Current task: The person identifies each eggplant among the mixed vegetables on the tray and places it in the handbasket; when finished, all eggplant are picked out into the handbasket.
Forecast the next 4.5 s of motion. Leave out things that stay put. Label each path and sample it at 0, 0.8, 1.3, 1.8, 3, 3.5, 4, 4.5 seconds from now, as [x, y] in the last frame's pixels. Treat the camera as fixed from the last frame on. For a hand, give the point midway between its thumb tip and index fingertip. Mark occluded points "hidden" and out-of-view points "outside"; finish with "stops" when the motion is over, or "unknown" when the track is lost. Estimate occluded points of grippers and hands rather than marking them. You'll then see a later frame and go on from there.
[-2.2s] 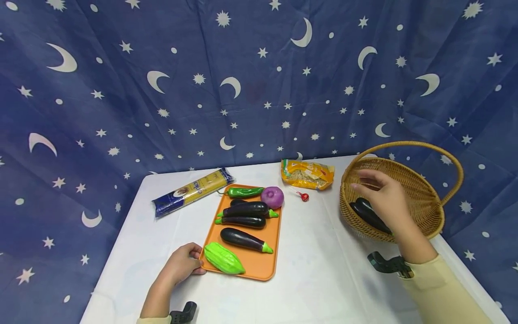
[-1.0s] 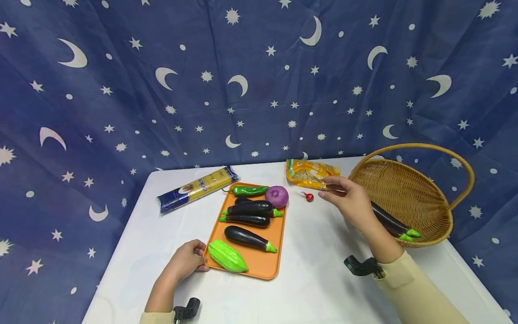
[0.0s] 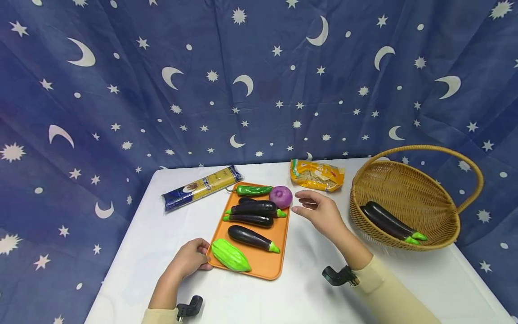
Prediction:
dark purple eggplant: [252, 238] [252, 238] [252, 238] [252, 238] [251, 238] [251, 239] [252, 234] [253, 226]
right hand: [294, 202] [277, 214] [272, 223] [266, 230] [259, 241] [258, 242] [260, 238] [261, 231]

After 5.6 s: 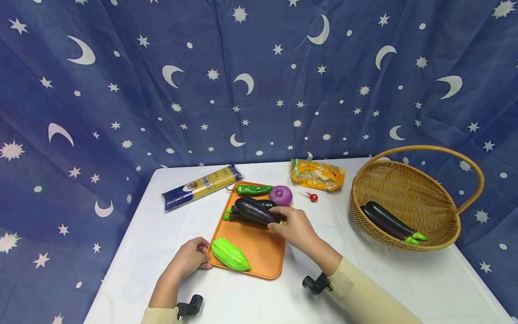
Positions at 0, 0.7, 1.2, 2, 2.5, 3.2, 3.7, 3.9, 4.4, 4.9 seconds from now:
dark purple eggplant: [258, 212] [266, 205] [272, 200] [280, 196] [284, 192] [299, 186] [305, 184] [309, 183] [325, 179] [340, 180]
right hand: [268, 218] [276, 212] [281, 208] [289, 205] [293, 201] [309, 196] [314, 194] [319, 193] [334, 190] [349, 192]

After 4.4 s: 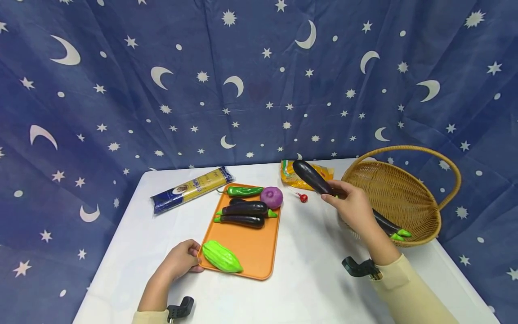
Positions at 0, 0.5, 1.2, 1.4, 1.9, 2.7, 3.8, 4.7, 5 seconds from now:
dark purple eggplant: [314, 179] [329, 180] [354, 187] [358, 190] [372, 195] [381, 201] [377, 210] [386, 204] [388, 210]
right hand: [323, 190] [337, 191] [359, 197] [364, 200] [378, 206] [386, 212] [385, 220] [375, 201] [364, 192]

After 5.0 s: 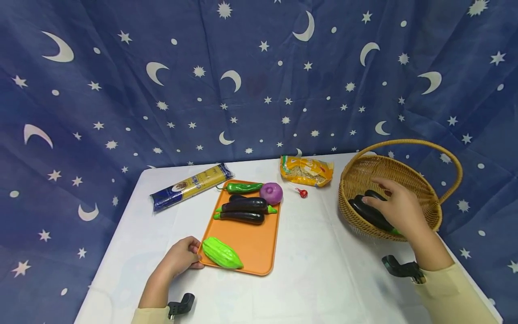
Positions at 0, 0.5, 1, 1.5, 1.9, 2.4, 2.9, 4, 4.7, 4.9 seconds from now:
right hand: [364, 188] [346, 180] [328, 175] [305, 180] [286, 183] [271, 190] [262, 196] [257, 203] [253, 204] [253, 204]

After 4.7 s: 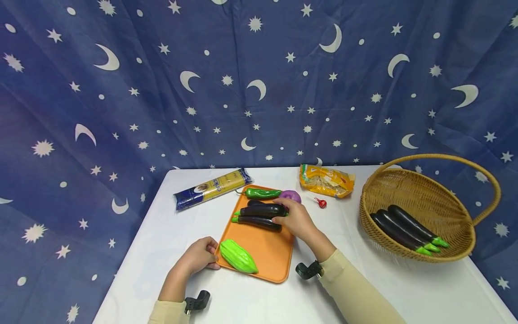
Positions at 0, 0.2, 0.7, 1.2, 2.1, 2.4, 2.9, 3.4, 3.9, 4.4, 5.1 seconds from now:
dark purple eggplant: [263, 211] [262, 211] [263, 212] [263, 210] [271, 207] [275, 206] [280, 204] [285, 201] [291, 197] [299, 195] [315, 191]
right hand: [272, 210] [271, 210] [270, 210] [271, 210] [280, 207] [284, 206] [288, 205] [294, 202] [300, 200] [309, 198] [326, 194]

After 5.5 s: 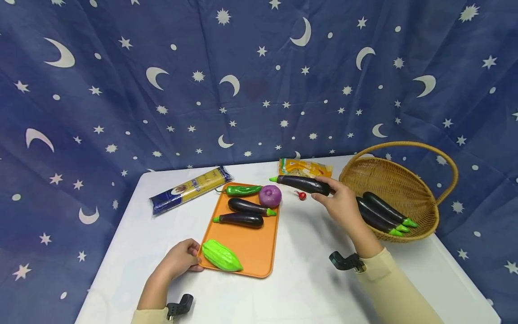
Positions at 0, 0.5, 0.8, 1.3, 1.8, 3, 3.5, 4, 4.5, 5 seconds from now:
dark purple eggplant: [302, 184] [314, 183] [321, 184] [335, 186] [352, 189] [379, 197] [383, 199] [382, 200] [384, 203] [382, 207]
right hand: [313, 186] [325, 186] [332, 187] [346, 190] [363, 193] [391, 202] [394, 203] [394, 203] [393, 205] [392, 210]

